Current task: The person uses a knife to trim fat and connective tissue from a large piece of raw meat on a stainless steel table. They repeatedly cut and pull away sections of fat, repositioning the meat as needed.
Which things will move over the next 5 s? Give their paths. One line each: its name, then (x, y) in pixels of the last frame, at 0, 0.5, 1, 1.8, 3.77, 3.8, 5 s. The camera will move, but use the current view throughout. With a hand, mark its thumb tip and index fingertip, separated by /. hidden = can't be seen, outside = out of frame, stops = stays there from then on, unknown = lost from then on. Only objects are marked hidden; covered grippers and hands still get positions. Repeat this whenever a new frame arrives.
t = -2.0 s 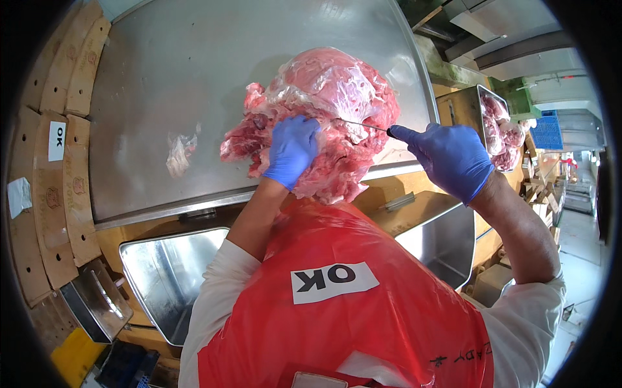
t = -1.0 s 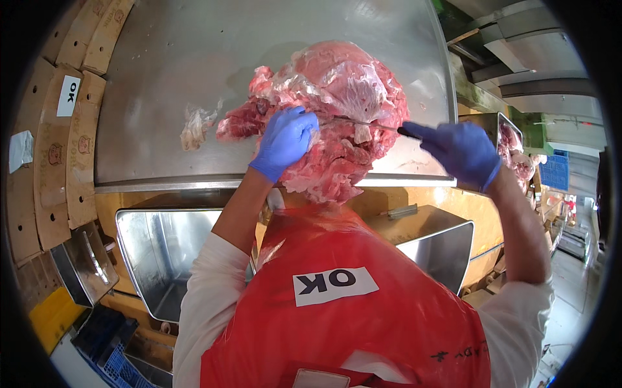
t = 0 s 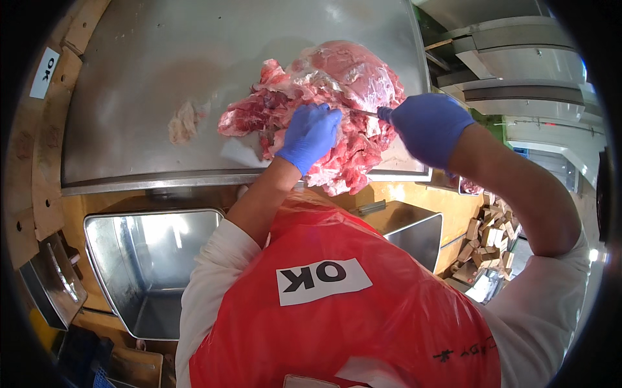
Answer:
large piece of raw meat: (326, 112) (328, 110) (329, 99) (328, 106) (328, 115) (328, 115) (336, 110)
black-handled knife: (374, 114) (391, 114) (384, 117) (386, 101) (384, 117) (383, 116) (392, 124)
left hand: (333, 120)/(332, 121) (325, 127)/(323, 127) (315, 120)/(314, 124) (321, 129)/(318, 131) (339, 150)/(339, 145) (338, 151)/(338, 146) (341, 128)/(324, 117)
right hand: (407, 128)/(397, 119) (419, 120)/(396, 107) (411, 126)/(391, 115) (412, 99)/(413, 94) (409, 114)/(411, 109) (407, 115)/(408, 109) (412, 137)/(421, 129)

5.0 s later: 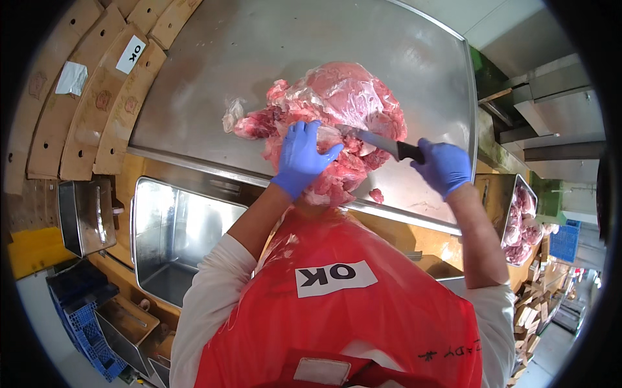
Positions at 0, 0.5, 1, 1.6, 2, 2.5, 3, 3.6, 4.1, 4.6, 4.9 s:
large piece of raw meat: (330, 126) (332, 133) (328, 132) (328, 134) (330, 133) (335, 129) (336, 129) (334, 130) (334, 132) stops
black-handled knife: (392, 146) (407, 162) (415, 180) (384, 155) (380, 164) (386, 170) (376, 171) (402, 177) (387, 180) stops
left hand: (334, 142)/(319, 131) (324, 130)/(317, 131) (332, 126)/(328, 125) (332, 118)/(328, 122) (296, 115)/(292, 115) (330, 137)/(320, 126) (335, 141)/(323, 128) (346, 140)/(337, 133) (342, 140)/(339, 135) (334, 141)/(338, 141) (331, 145)/(335, 140)
right hand: (413, 162)/(423, 155) (428, 180)/(435, 167) (435, 201)/(434, 179) (412, 180)/(393, 157) (398, 194)/(393, 165) (398, 196)/(401, 172) (378, 191)/(387, 180) (417, 200)/(421, 191) (394, 164)/(418, 148) (384, 122)/(387, 105) (383, 118)/(387, 103)

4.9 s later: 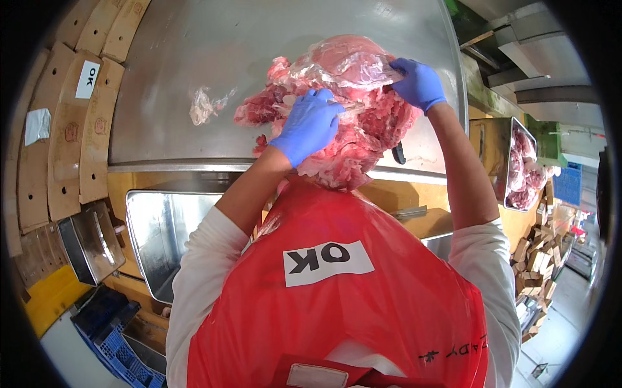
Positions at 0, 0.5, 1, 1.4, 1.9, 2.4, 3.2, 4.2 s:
left hand: (338, 119)/(341, 111) (353, 110)/(349, 110) (348, 110)/(347, 108) (352, 109)/(348, 110) (347, 105)/(348, 103) (350, 107)/(346, 109) (337, 118)/(336, 119) (352, 122)/(349, 110)
right hand: (388, 80)/(389, 63) (385, 75)/(385, 60) (371, 89)/(381, 52) (373, 89)/(379, 53) (374, 86)/(381, 56) (373, 87)/(381, 57) (355, 116)/(354, 110) (366, 133)/(356, 123)

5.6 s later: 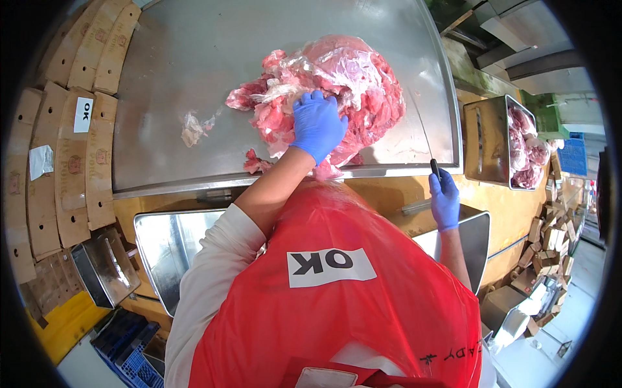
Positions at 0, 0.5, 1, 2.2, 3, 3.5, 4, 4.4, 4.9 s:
large piece of raw meat: (328, 99) (323, 102) (324, 101) (315, 94) (319, 89) (318, 91) (317, 92) (318, 89) (316, 85)
black-handled knife: (430, 150) (407, 110) (419, 108) (424, 128) (452, 144) (404, 88) (405, 87) (420, 108) (400, 123)
left hand: (339, 111)/(330, 106) (335, 107)/(330, 107) (357, 124)/(348, 110) (340, 126)/(335, 126) (347, 118)/(350, 100) (348, 121)/(343, 113) (341, 127)/(333, 127) (340, 127)/(334, 129) (334, 125)/(327, 126)
right hand: (429, 176)/(432, 171) (422, 142)/(429, 127) (443, 142)/(438, 117) (435, 156)/(424, 126) (457, 181)/(458, 154) (422, 114)/(430, 111) (420, 94)/(419, 85) (438, 122)/(420, 98) (409, 147)/(406, 120)

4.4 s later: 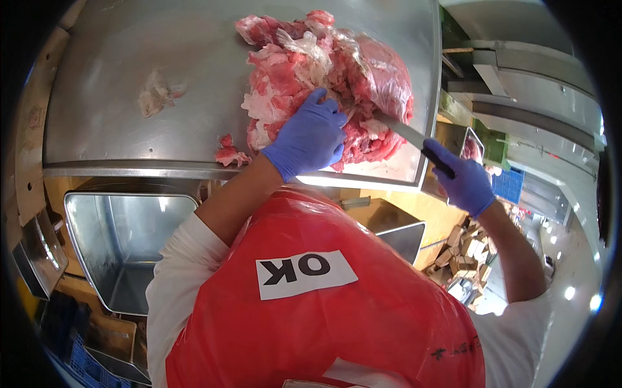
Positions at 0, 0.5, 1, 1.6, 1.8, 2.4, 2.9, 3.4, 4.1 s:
large piece of raw meat: (328, 89) (329, 85) (331, 88) (333, 77) (333, 75) (334, 81) (333, 85) stops
black-handled knife: (413, 138) (388, 144) (403, 136) (378, 138) (372, 139) (403, 144) (413, 112) (415, 104) (459, 149)
left hand: (339, 141)/(331, 139) (334, 137)/(325, 134) (345, 136)/(336, 135) (337, 131)/(330, 133) (339, 130)/(331, 131) (356, 134)/(343, 129) (360, 143)/(352, 138) (350, 145)/(343, 140) (352, 143)/(341, 138)
right hand: (437, 169)/(430, 140) (396, 175)/(403, 150) (414, 169)/(415, 143) (375, 165)/(388, 146) (367, 162)/(383, 145) (408, 176)/(406, 156) (426, 110)/(427, 103) (429, 91)/(427, 88) (476, 171)/(472, 155)

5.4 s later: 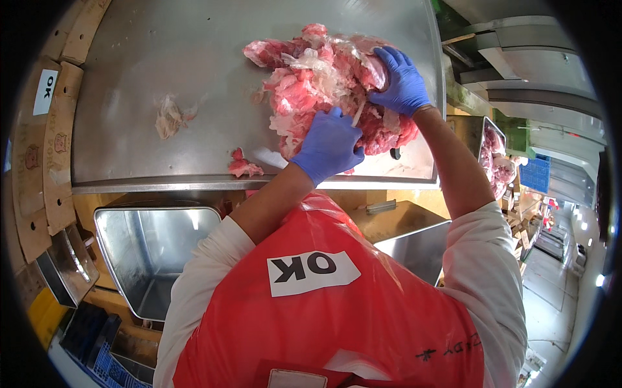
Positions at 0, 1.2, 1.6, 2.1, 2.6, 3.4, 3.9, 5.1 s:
large piece of raw meat: (335, 95) (349, 103) (347, 101) (345, 100) (345, 95) (348, 91) (342, 85) (346, 82)
black-handled knife: (395, 151) (392, 154) (423, 164) (395, 159) (387, 124) (409, 73) (398, 113) (409, 62)
left hand: (359, 151)/(350, 143) (358, 107)/(353, 98) (349, 159)/(349, 136) (356, 160)/(351, 142) (360, 158)/(353, 143) (369, 153)/(359, 143) (366, 152)/(355, 138) (357, 144)/(346, 136)
right hand: (373, 93)/(376, 51) (389, 171)/(392, 169) (415, 201)/(420, 194) (396, 199)/(401, 179) (383, 158)/(389, 139) (419, 66)/(424, 57) (398, 124)/(406, 134) (422, 5)/(420, 18)

